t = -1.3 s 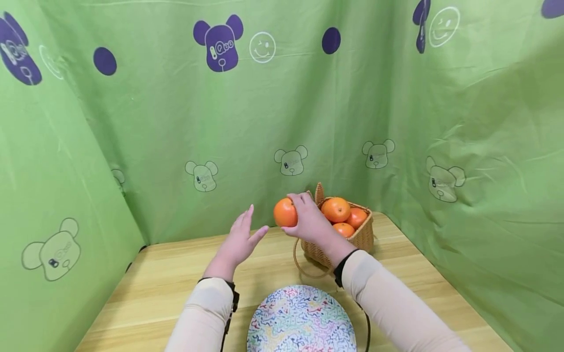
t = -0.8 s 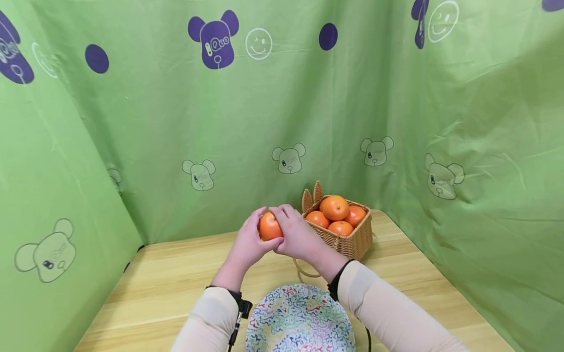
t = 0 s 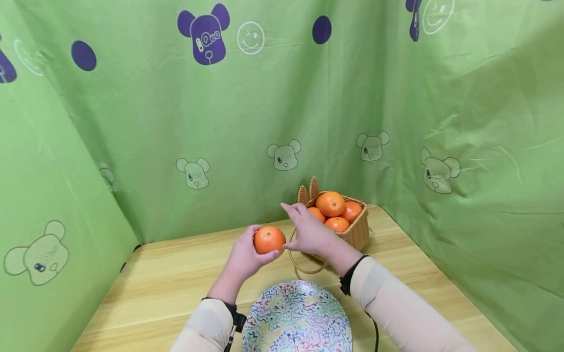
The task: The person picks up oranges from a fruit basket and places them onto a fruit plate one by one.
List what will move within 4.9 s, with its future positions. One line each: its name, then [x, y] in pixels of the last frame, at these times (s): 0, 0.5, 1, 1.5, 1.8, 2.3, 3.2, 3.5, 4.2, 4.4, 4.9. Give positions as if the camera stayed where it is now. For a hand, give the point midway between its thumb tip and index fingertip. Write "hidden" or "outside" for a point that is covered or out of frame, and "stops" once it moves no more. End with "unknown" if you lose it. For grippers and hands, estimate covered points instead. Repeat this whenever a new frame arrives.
orange: [269, 241] [282, 288] [284, 295] [278, 290] stops
left hand: [274, 240] [286, 285] [288, 292] [281, 286] [279, 284] [279, 283] [274, 273] [266, 254] [261, 239] [269, 240] [283, 250]
right hand: [285, 223] [301, 213] [310, 209] [322, 206] [328, 205] [330, 205] [333, 205] [333, 206] [333, 206] [337, 206] [336, 201]

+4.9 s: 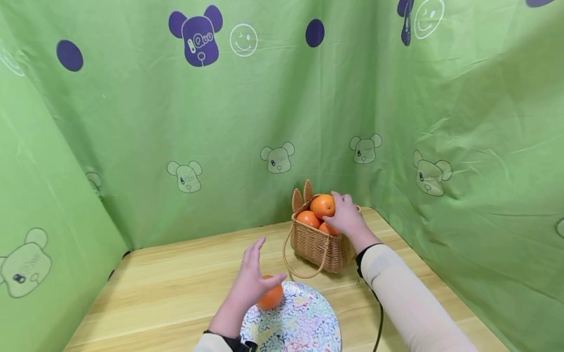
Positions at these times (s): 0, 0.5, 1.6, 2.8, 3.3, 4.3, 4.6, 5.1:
orange: [323, 206] [323, 206] [299, 212] [273, 252] [246, 285] [252, 314] stops
left hand: [278, 255] [280, 257] [275, 256] [278, 251] [252, 282] [259, 313] stops
right hand: [330, 203] [325, 204] [300, 211] [272, 249] [283, 236] [290, 232] stops

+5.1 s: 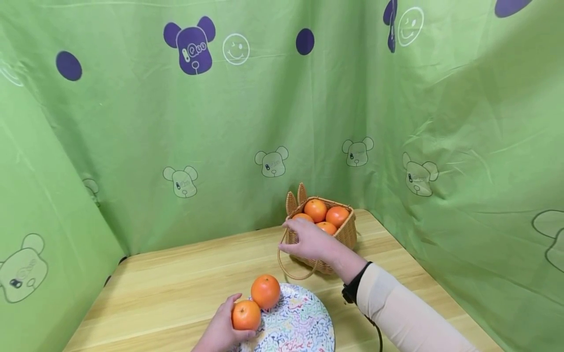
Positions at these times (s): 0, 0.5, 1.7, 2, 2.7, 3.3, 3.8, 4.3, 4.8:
left hand: [252, 313] [245, 282] [273, 250] [275, 251] [273, 252] [273, 252] [272, 255] [273, 258] [277, 258]
right hand: [283, 236] [284, 237] [323, 229] [325, 226] [322, 223] [317, 226] [311, 227] [314, 227] [314, 219]

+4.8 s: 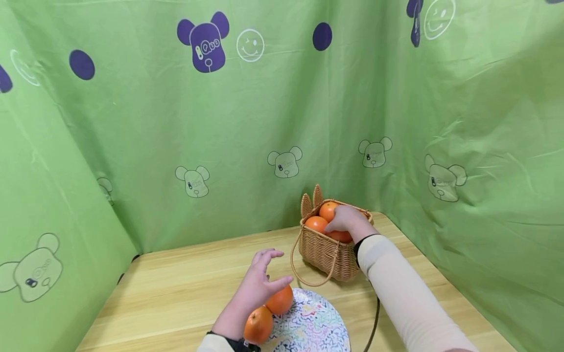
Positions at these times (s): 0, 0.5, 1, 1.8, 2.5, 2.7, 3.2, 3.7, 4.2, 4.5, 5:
orange: [339, 233] [342, 227] [334, 218] [285, 248] [282, 258] [284, 271] [293, 314] [296, 322] [298, 322] [302, 318] [303, 317]
left hand: [291, 264] [293, 265] [294, 261] [287, 248] [287, 255] [289, 267] [300, 312] [305, 322] [305, 321] [305, 319] [301, 302]
right hand: [329, 222] [336, 217] [328, 210] [282, 243] [279, 248] [283, 241] [288, 239] [291, 241] stops

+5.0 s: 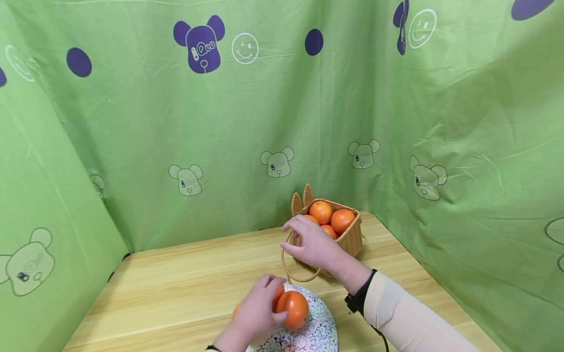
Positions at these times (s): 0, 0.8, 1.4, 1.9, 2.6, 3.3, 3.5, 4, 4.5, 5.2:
orange: [293, 310] [302, 296] stops
orange: [342, 221] [342, 221] [342, 221] [342, 221] [342, 221] [339, 220] [339, 219] [340, 220] [339, 213] [330, 208]
left hand: [290, 296] [261, 246] [272, 249] [282, 256] [285, 261] stops
right hand: [285, 238] [289, 241] [299, 234] [328, 215] [342, 212] [337, 214] [337, 213] [338, 215] [337, 212] [327, 209]

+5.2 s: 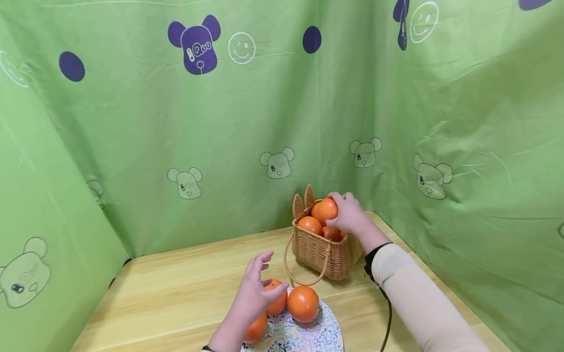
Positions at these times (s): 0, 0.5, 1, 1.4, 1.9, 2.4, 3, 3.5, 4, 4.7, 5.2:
orange: [331, 210] [295, 234] [279, 262] [277, 266] [281, 293] [282, 315] [283, 328] [282, 330] [282, 329] [280, 342] [280, 342]
left hand: [284, 267] [280, 260] [282, 257] [282, 260] [286, 288] [291, 311] [293, 325] [293, 327] [293, 315] [276, 266] [276, 264]
right hand: [329, 210] [295, 234] [283, 262] [280, 266] [285, 254] [288, 248] [291, 251] [292, 250] [293, 251] [296, 250] [308, 237]

